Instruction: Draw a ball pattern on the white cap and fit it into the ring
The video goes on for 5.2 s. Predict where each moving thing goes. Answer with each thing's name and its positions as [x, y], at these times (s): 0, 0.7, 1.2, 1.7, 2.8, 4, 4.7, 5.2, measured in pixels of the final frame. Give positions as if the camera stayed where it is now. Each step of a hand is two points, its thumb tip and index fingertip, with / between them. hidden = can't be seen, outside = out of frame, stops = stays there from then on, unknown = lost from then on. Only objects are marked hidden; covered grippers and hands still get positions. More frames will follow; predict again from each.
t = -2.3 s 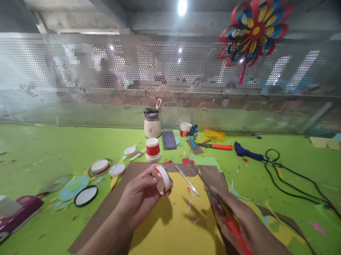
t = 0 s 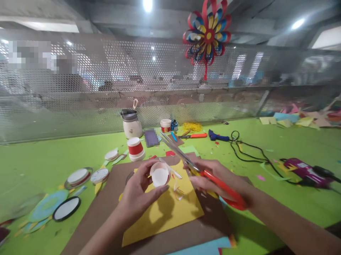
white paper cup base with red trim: [160, 174] [150, 178] [151, 178] [154, 177] [153, 174] [148, 177] [149, 178] [152, 174]
large scissors with red and yellow handles: [198, 170] [205, 184] [203, 190] [200, 188] [199, 193] [200, 196] [202, 196] [199, 192]
left hand: [167, 185]/[161, 164] [141, 179]/[158, 170] [143, 171]/[161, 163] [150, 168]/[161, 160] [150, 161]/[159, 167] [143, 163]/[155, 174] [151, 159]/[158, 176] [151, 160]/[159, 166]
right hand: [184, 185]/[180, 175] [213, 185]/[193, 177] [219, 191]/[193, 181] [211, 191]/[192, 179] [212, 196]/[192, 182] [213, 199]/[190, 187] [215, 198]/[191, 190] [212, 197]/[191, 185]

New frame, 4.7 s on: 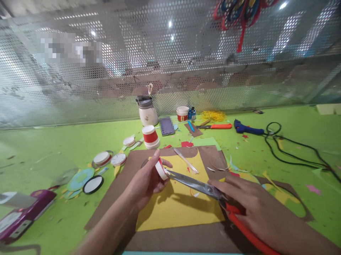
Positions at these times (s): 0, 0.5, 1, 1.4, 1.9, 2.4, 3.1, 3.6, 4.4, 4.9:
white paper cup base with red trim: [161, 169] [165, 166] [166, 166] [166, 166] stops
left hand: [164, 150]/[171, 167] [164, 151]/[172, 158] [165, 154]/[174, 158] [163, 153]/[176, 160] [169, 156]/[180, 162] [166, 155]/[178, 162] [166, 154]/[178, 160] [167, 155]/[178, 161] [165, 154]/[180, 161] [164, 154]/[177, 161]
right hand: [239, 202]/[209, 188] [236, 201]/[209, 182] [237, 205]/[209, 183] [236, 202]/[209, 184] [239, 199]/[213, 183] [241, 198]/[215, 181] [239, 203]/[212, 184] [240, 202]/[213, 184] [240, 202]/[212, 185] [238, 201]/[211, 182]

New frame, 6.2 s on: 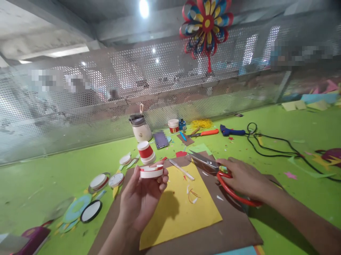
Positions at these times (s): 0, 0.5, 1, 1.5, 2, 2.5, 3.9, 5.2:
white paper cup base with red trim: [151, 171] [159, 174] [189, 195] [191, 198] [193, 201] [174, 180] [189, 183] [164, 173]
large scissors with red and yellow handles: [218, 171] [219, 182] [213, 174] [213, 179] [211, 180] [214, 171] [204, 181] hidden
left hand: [147, 166]/[161, 165] [148, 171]/[162, 164] [197, 214]/[190, 180] [199, 216]/[193, 183] [200, 217]/[195, 186] [171, 169]/[181, 174] [191, 188]/[190, 170] [166, 178]/[168, 162]
right hand: [221, 172]/[215, 163] [206, 193]/[201, 181] [197, 193]/[202, 176] [197, 203]/[194, 176] [194, 202]/[188, 174] [202, 192]/[194, 167] [187, 194]/[185, 178] unknown

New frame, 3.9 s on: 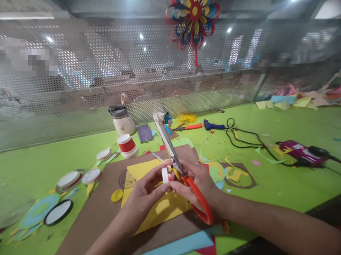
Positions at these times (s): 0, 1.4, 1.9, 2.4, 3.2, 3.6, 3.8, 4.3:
white paper cup base with red trim: [167, 177] [142, 169] [142, 170] [139, 169] [125, 166] [125, 165] [125, 165] [129, 164]
large scissors with red and yellow handles: [181, 174] hidden hidden [197, 186] [196, 173] [196, 173] [196, 169] [196, 162]
left hand: [169, 182]/[170, 164] [144, 173]/[147, 157] [142, 176]/[146, 159] [138, 172]/[142, 157] [117, 160]/[133, 154] [116, 159]/[132, 154] [116, 159]/[132, 153] [125, 159]/[136, 156]

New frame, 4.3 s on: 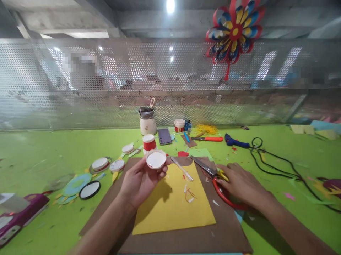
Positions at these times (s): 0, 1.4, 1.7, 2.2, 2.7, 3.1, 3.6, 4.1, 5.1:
white paper cup base with red trim: [156, 159] [188, 185] [183, 180] [197, 215] [201, 218] [201, 219] [200, 217] [194, 207] [194, 210]
large scissors with red and yellow handles: [215, 175] hidden hidden [214, 183] stops
left hand: [154, 155]/[162, 154] [184, 180]/[191, 178] [182, 177]/[186, 176] [199, 213]/[203, 200] [204, 219]/[211, 207] [203, 217]/[210, 205] [205, 214]/[211, 207] [197, 203]/[201, 194] [198, 202]/[201, 199]
right hand: [219, 177]/[215, 168] [196, 178]/[196, 185] [190, 170]/[193, 177] [170, 161]/[168, 162] [145, 181]/[143, 179] [141, 129]/[143, 132] [134, 140]/[135, 143] [175, 157]/[182, 161] [196, 157]/[200, 163]

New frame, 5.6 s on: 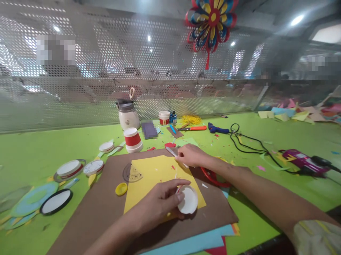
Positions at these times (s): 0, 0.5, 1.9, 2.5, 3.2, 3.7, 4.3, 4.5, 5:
white paper cup base with red trim: [187, 200] [141, 148] [154, 158] [157, 160] [158, 156] stops
left hand: [189, 193]/[192, 186] [140, 146]/[143, 140] [161, 169]/[155, 148] [163, 170]/[159, 148] [160, 165]/[158, 148] [160, 164]/[155, 148] [161, 166]/[156, 149] [161, 165]/[156, 149] [161, 161]/[157, 151]
right hand: [177, 159]/[181, 162] [176, 148]/[180, 155] [163, 169]/[157, 144] [160, 172]/[155, 152] [161, 172]/[159, 150] [162, 168]/[161, 154] [163, 162]/[156, 154] [163, 162]/[156, 153] [165, 147]/[165, 158]

